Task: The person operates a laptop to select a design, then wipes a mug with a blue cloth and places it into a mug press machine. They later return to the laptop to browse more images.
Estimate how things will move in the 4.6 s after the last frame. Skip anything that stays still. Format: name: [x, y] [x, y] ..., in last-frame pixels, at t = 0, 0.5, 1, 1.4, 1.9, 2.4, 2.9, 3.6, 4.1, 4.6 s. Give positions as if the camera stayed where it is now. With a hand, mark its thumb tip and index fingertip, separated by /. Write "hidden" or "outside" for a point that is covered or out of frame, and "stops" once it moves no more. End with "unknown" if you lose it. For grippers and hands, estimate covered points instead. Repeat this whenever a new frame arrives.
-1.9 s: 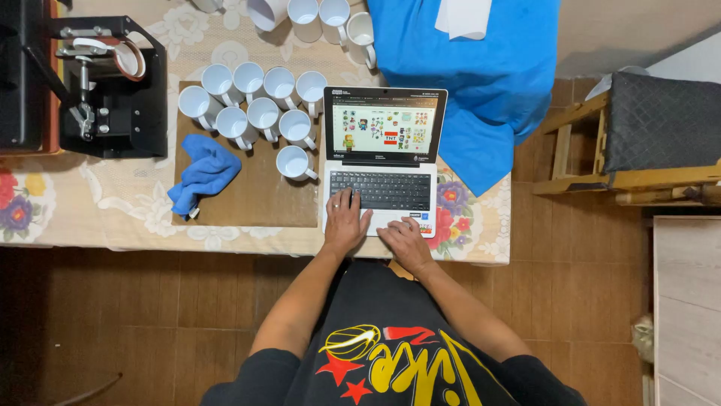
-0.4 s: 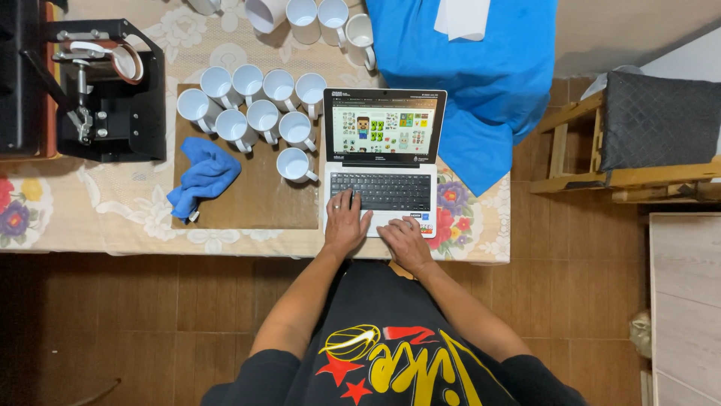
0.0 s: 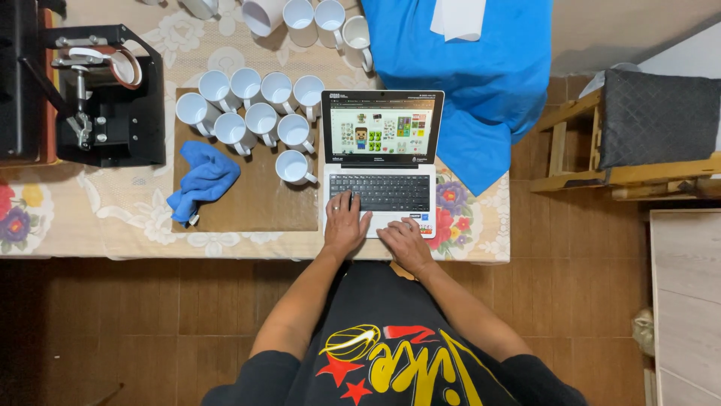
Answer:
right hand: [383, 237]/[377, 230] [385, 238]/[377, 233] [385, 237]/[377, 232] [383, 237]/[376, 229] [386, 238]/[377, 225] [377, 241]/[364, 231] [381, 238]/[371, 226] [382, 238]/[371, 227] [388, 239]/[384, 200] [388, 239]/[381, 199]

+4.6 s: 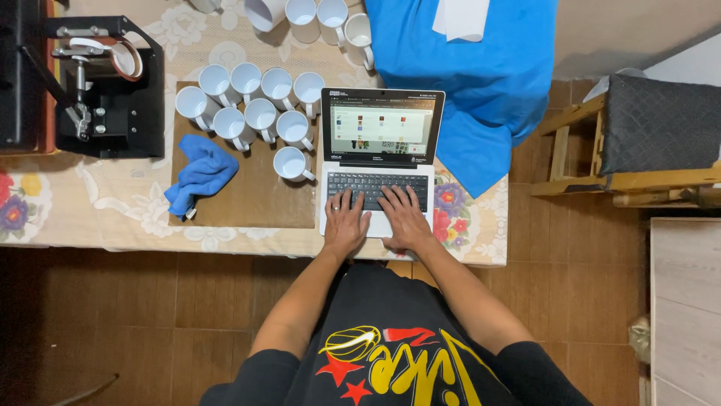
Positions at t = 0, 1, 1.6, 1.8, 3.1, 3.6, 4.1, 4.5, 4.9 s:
right hand: [384, 241]/[378, 201] [383, 241]/[378, 201] [382, 241]/[381, 201] [383, 241]/[382, 200] [381, 241]/[383, 204] [382, 241]/[397, 188] [382, 241]/[381, 197] [381, 242]/[379, 201] [382, 242]/[384, 198]

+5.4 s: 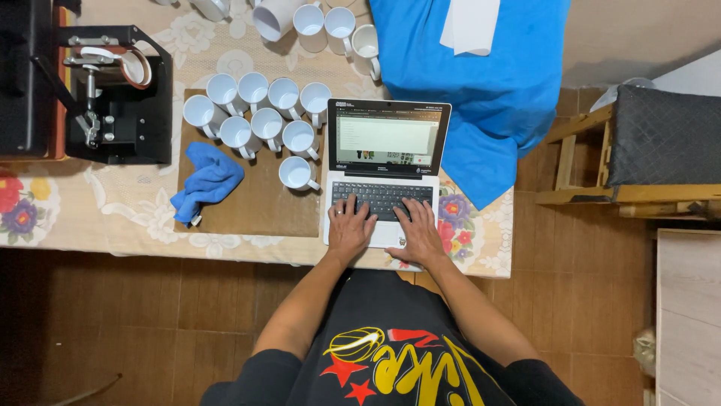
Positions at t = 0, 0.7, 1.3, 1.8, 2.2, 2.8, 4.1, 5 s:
blue cloth: [207, 179] [207, 179] [207, 179] [207, 178] [230, 187] [209, 186] [145, 168] [120, 129]
black mug press lever: [55, 83] [55, 83] [55, 83] [55, 83] [55, 83] [55, 83] [55, 83] [83, 82]
left hand: [376, 215]/[367, 207] [371, 220]/[359, 203] [317, 219]/[306, 207] [213, 193]/[201, 181] [226, 183]/[223, 183] [168, 168]/[161, 184] [118, 171]/[129, 160] [63, 42]/[81, 70]
right hand: [387, 252]/[393, 208] [386, 251]/[383, 221] [361, 246]/[359, 231] [282, 235]/[276, 228] [227, 225]/[228, 199] [207, 208]/[217, 180] [145, 152]/[193, 155] [100, 120]/[114, 87]

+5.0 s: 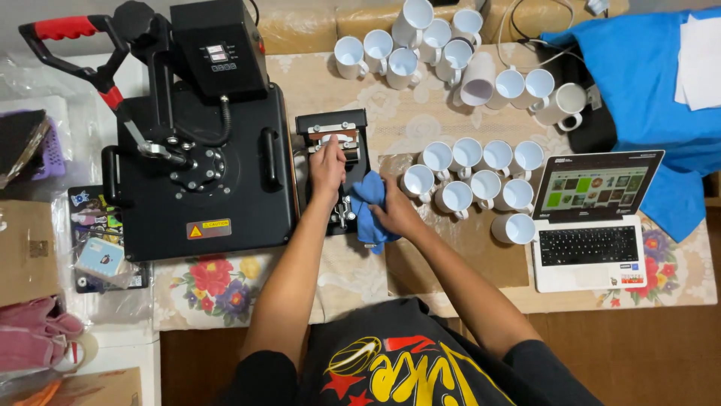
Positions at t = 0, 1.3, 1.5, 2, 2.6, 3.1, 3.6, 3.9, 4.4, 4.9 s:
blue cloth: [371, 209] [335, 165] [338, 162] [386, 163] [403, 253] [440, 279] [472, 275] [486, 271] [468, 256] [484, 247]
white mug: [341, 144] hidden hidden [379, 147] [387, 229] [442, 252] [471, 251] [485, 246] [469, 233] [498, 226]
brown protective sheet: hidden hidden hidden [370, 141] [376, 205] [369, 151] [396, 182] [386, 168] [402, 174] [423, 181]
white paper sheet: hidden hidden hidden [357, 133] [357, 133] [357, 133] [357, 133] [357, 133] [371, 127] hidden
black mug press lever: [335, 169] [351, 254] [350, 254] [354, 260] stops
left hand: [332, 137]/[343, 160] [366, 275]/[368, 270] [366, 277]/[369, 270] [368, 272]/[370, 265] [375, 204]/[379, 201] [344, 147]/[342, 146] [384, 141]/[379, 138] [381, 169]/[375, 164] [390, 139]/[386, 145] [383, 169]/[390, 167]
right hand: [369, 205]/[379, 173] [340, 149]/[344, 137] [346, 137]/[347, 138] [407, 157]/[405, 144] [422, 245]/[428, 235] [461, 276]/[468, 266] [488, 272]/[493, 262] [500, 269]/[505, 258] [483, 253]/[488, 245] [501, 252]/[510, 250]

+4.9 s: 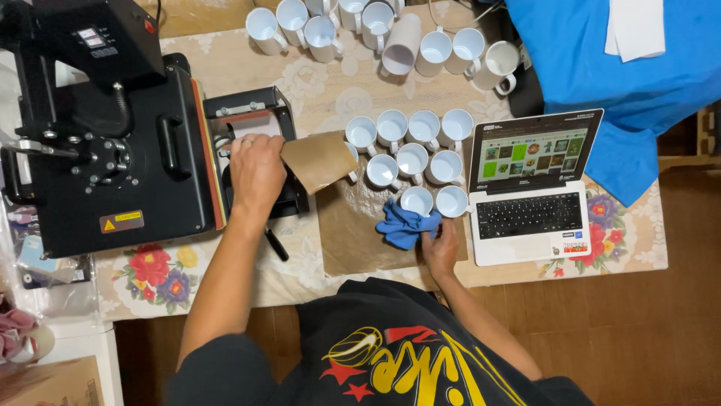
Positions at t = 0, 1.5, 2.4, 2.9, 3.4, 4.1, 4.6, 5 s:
blue cloth: [406, 224] [439, 233] stops
white mug: [434, 52] [434, 52] [434, 52] [429, 55] [457, 40] [355, 256] [322, 258] [351, 248]
brown protective sheet: [320, 160] hidden [355, 170] [361, 203] [358, 209] [326, 223] [333, 298] [337, 213]
white paper sheet: hidden [365, 215] [322, 175] [352, 253] [351, 254] [333, 263] [325, 270] [340, 213]
left hand: [273, 150]/[281, 147] [336, 243]/[337, 224] [355, 178]/[355, 167] [334, 186]/[337, 184] [331, 191]/[338, 193] [325, 213]/[333, 222] [307, 240]/[323, 236] [335, 294]/[341, 253]
right hand: [428, 228]/[434, 226] [371, 215]/[378, 221] [339, 216]/[339, 185] [426, 83]/[439, 32] [444, 57]/[473, 10] [343, 283]/[357, 236] [318, 297]/[334, 219] [330, 278]/[375, 221]

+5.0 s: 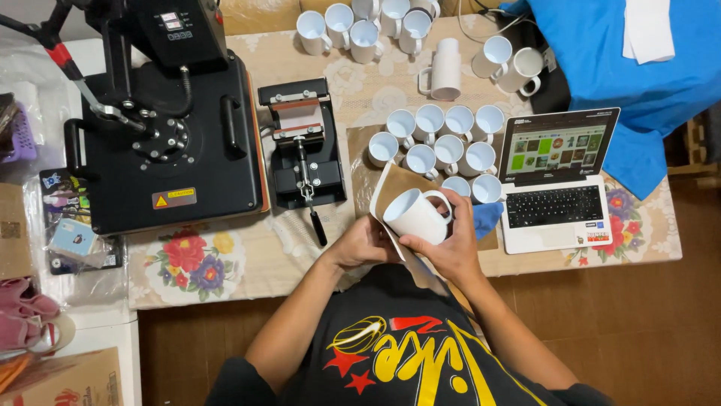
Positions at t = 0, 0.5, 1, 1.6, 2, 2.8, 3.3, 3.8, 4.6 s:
white mug: [416, 217] [401, 205] [411, 205] [409, 200] [409, 202] [416, 201] [411, 200] [395, 204] [408, 212]
brown protective sheet: [400, 186] [406, 219] [419, 221] [415, 215] [417, 208] [426, 191] [418, 188] [407, 197] [419, 203]
white paper sheet: [379, 203] [380, 209] [391, 213] [388, 197] [390, 200] [411, 210] [403, 205] [389, 208] [406, 220]
left hand: [398, 262]/[401, 225] [381, 199]/[400, 199] [403, 233]/[407, 205] [410, 211]/[410, 187] [413, 211]/[413, 199] [438, 236]/[411, 190] [391, 201]/[385, 178] [398, 209]/[375, 173] [429, 230]/[411, 201]
right hand: [401, 241]/[442, 189] [392, 248]/[416, 212] [414, 212]/[440, 213] [414, 208]/[438, 209] [416, 205]/[440, 213] [427, 197]/[451, 210] [418, 192]/[442, 207] [413, 209]/[429, 209] [426, 202]/[438, 209]

